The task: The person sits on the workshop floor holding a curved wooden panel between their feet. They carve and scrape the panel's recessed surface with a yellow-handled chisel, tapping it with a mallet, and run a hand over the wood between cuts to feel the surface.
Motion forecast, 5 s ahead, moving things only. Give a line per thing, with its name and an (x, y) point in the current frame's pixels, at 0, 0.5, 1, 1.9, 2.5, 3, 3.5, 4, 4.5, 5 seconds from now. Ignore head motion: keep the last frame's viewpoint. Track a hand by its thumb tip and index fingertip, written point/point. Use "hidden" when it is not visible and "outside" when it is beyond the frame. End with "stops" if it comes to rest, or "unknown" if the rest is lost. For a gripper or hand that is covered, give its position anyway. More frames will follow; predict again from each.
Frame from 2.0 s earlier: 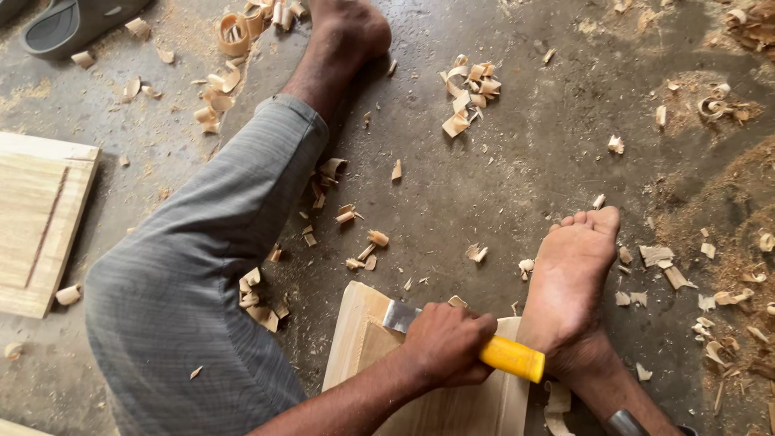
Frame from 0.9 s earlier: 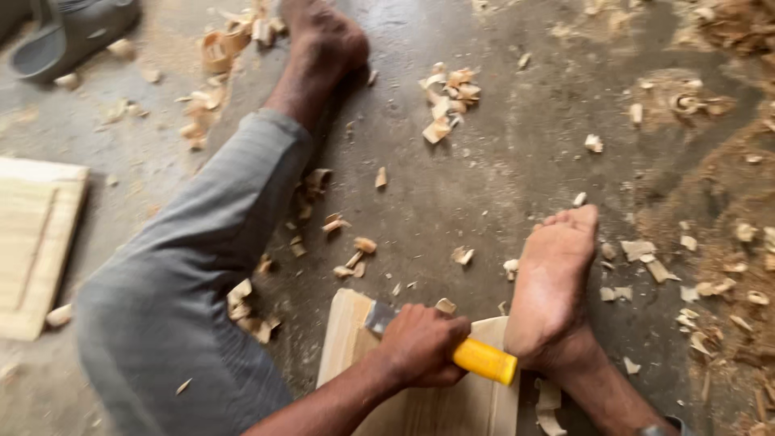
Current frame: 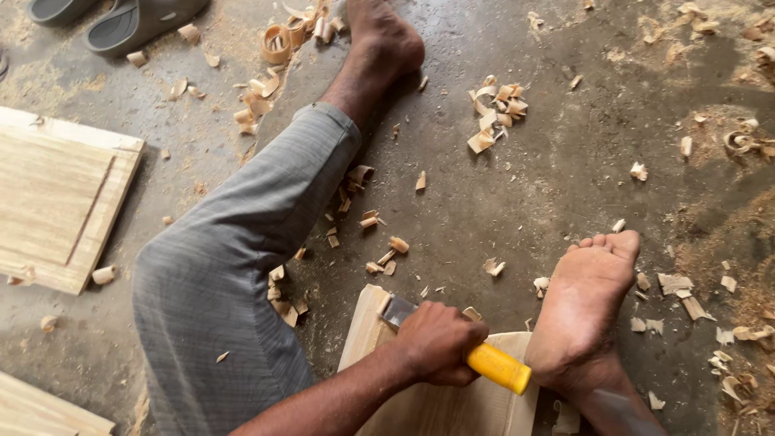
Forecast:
yellow-handled chisel: (475, 356) (454, 352) (442, 344) (481, 377) (482, 380) (465, 370) (462, 371) (452, 366) (448, 362) (445, 373)
ball-peen hammer with wooden handle: (620, 414) (546, 421) (594, 433) outside outside outside outside outside outside outside
left hand: (470, 364)/(462, 351) (453, 358)/(448, 344) (450, 359)/(447, 338) (476, 384)/(470, 364) (475, 390)/(470, 369) (465, 377)/(454, 359) (464, 380)/(452, 365) (454, 374)/(445, 361) (451, 368)/(439, 355) (442, 369)/(437, 357)
right hand: (621, 236)/(610, 248) (607, 242)/(601, 259) (604, 238)/(597, 250) (611, 247)/(600, 256) (597, 282)/(611, 270) (603, 294)/(604, 274) (634, 259)/(622, 273) (630, 265)/(619, 272) (627, 261)/(615, 275) (627, 261)/(612, 275)

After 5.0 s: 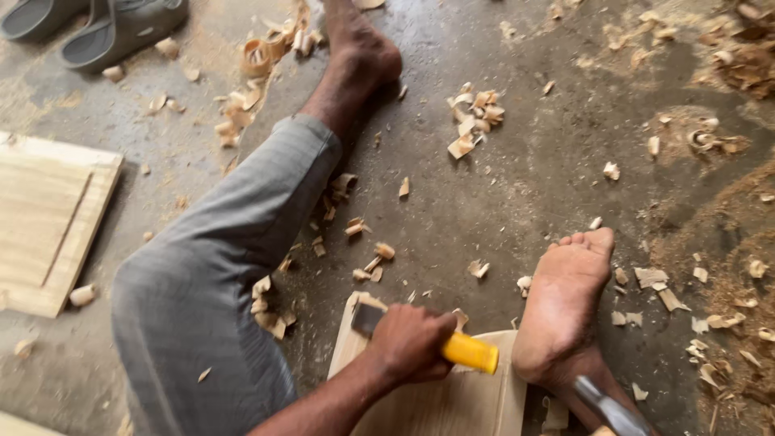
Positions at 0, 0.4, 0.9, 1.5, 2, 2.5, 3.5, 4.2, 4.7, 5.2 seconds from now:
yellow-handled chisel: (448, 345) (441, 319) (445, 338) (479, 355) (474, 357) (471, 367) (458, 365) (451, 359) (442, 357) (428, 328)
ball-peen hammer with wooden handle: (613, 415) (530, 396) (542, 393) (634, 416) (559, 417) (573, 420) (588, 432) (542, 409) (533, 411) (541, 418)
left hand: (446, 342)/(440, 332) (447, 325)/(435, 319) (453, 350)/(449, 336) (477, 362)/(467, 344) (471, 367)/(466, 350) (465, 374)/(460, 359) (456, 373)/(449, 356) (448, 367)/(443, 352) (444, 363)/(439, 347) (428, 331)/(422, 323)
right hand: (598, 234)/(587, 247) (591, 226)/(586, 242) (583, 243)/(580, 251) (584, 233)/(577, 246) (590, 231)/(582, 243) (594, 232)/(583, 241) (572, 271)/(575, 253) (582, 250)/(573, 250) (588, 238)/(577, 243) (587, 236)/(577, 245)

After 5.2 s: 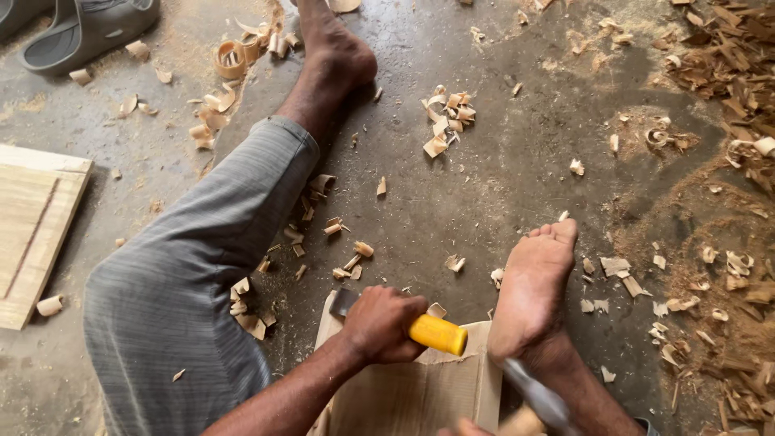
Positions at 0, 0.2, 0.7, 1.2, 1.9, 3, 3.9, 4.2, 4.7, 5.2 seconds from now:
yellow-handled chisel: (415, 327) (412, 321) (469, 366) (411, 378) (452, 340) (617, 320) (618, 313) stops
ball-peen hammer with wooden handle: (530, 412) (501, 400) (584, 391) (580, 277) (591, 288) stops
curved wooden panel: (409, 390) (409, 390) (409, 390) (409, 390) (409, 390) (390, 383) (321, 350) (333, 366) (403, 362) (374, 342)
left hand: (415, 330)/(409, 322) (414, 325)/(406, 320) (457, 390)/(455, 359) (455, 409)/(448, 405) (443, 381)/(464, 344) (336, 312)/(309, 286) (273, 309)/(250, 289) (289, 329)/(258, 310) (364, 292)/(314, 274) (339, 281)/(299, 262)
right hand: (569, 227)/(560, 237) (563, 227)/(555, 238) (514, 225)/(513, 215) (558, 282)/(569, 253) (477, 369)/(475, 344) (658, 327)/(672, 318) (384, 342)/(429, 327) (396, 320)/(437, 295) (447, 375)/(477, 361) (434, 356)/(458, 343)

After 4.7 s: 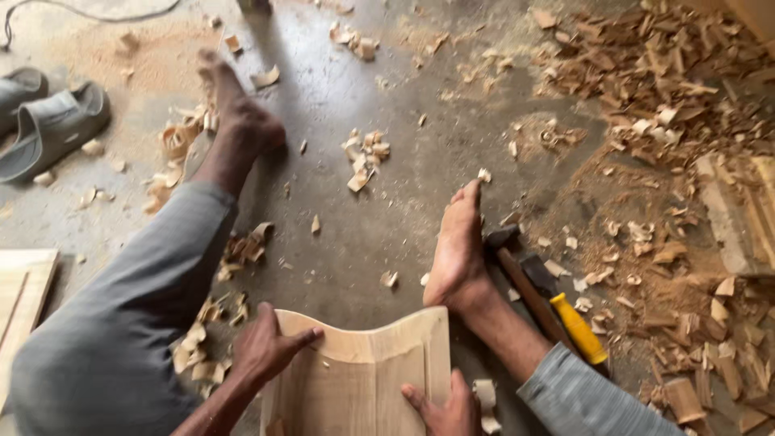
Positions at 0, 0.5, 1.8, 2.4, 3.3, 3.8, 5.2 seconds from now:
yellow-handled chisel: (559, 303) (559, 303) hidden (567, 295) (417, 408) (409, 418) (419, 377)
curved wooden panel: (357, 385) (335, 372) (326, 319) (312, 312) (310, 272) stops
left hand: (317, 330)/(274, 323) (289, 325)/(258, 316) (315, 401)/(303, 324) (370, 379)/(354, 297) (347, 291)/(328, 240) (346, 291)/(317, 234) (347, 288)/(315, 232)
right hand: (401, 390)/(430, 373) (380, 374)/(406, 360) (365, 399)/(382, 345) (547, 306)/(566, 292) (450, 191)/(438, 192) (460, 180)/(446, 188) (399, 379)/(408, 356)

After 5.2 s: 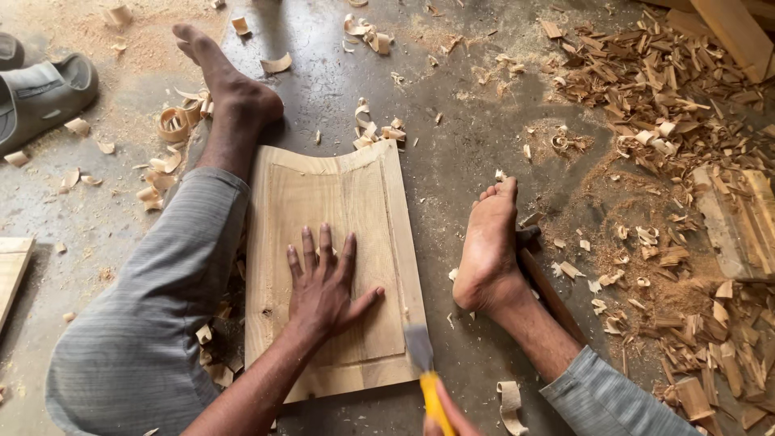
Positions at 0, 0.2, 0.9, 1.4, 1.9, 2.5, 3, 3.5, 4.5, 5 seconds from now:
yellow-handled chisel: (429, 379) (419, 316) (425, 348) (426, 341) (421, 322) (420, 318) (420, 319) (413, 278) (417, 295) (407, 240)
curved wooden panel: (335, 275) (332, 275) (334, 271) (335, 270) (331, 264) (332, 266) (331, 266) (330, 261) stops
right hand: (431, 380)/(437, 357) (426, 361)/(433, 334) (431, 388)/(438, 358) (424, 360)/(430, 330) (429, 361)/(437, 333) (426, 354)/(432, 328) (420, 341)/(427, 317) (416, 309)/(421, 287) (419, 325)/(424, 305) (414, 278)/(423, 258)

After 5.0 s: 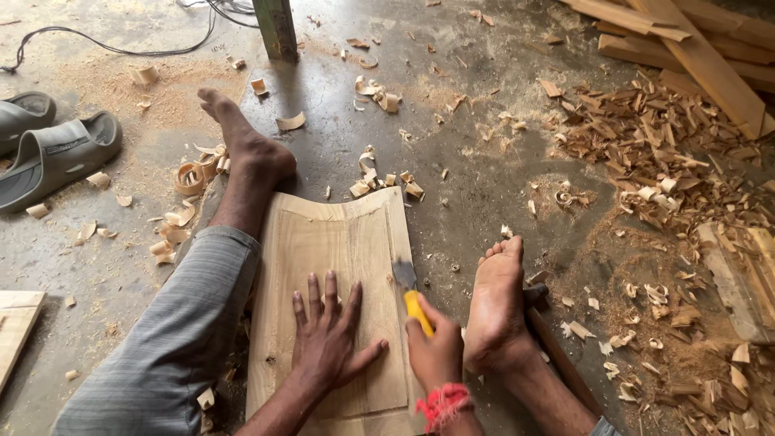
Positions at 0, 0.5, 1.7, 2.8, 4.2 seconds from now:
yellow-handled chisel: (412, 298) (420, 352) (421, 416) outside (423, 412)
curved wooden panel: (334, 317) (336, 318) (332, 368) (331, 381) (330, 370)
left hand: (385, 345)/(353, 283) (386, 347)/(358, 280) (372, 295)/(346, 271) stops
right hand: (418, 338)/(427, 317) (422, 381)/(429, 356) (515, 254)/(499, 251) (504, 242)/(477, 241) (533, 249)/(512, 237)

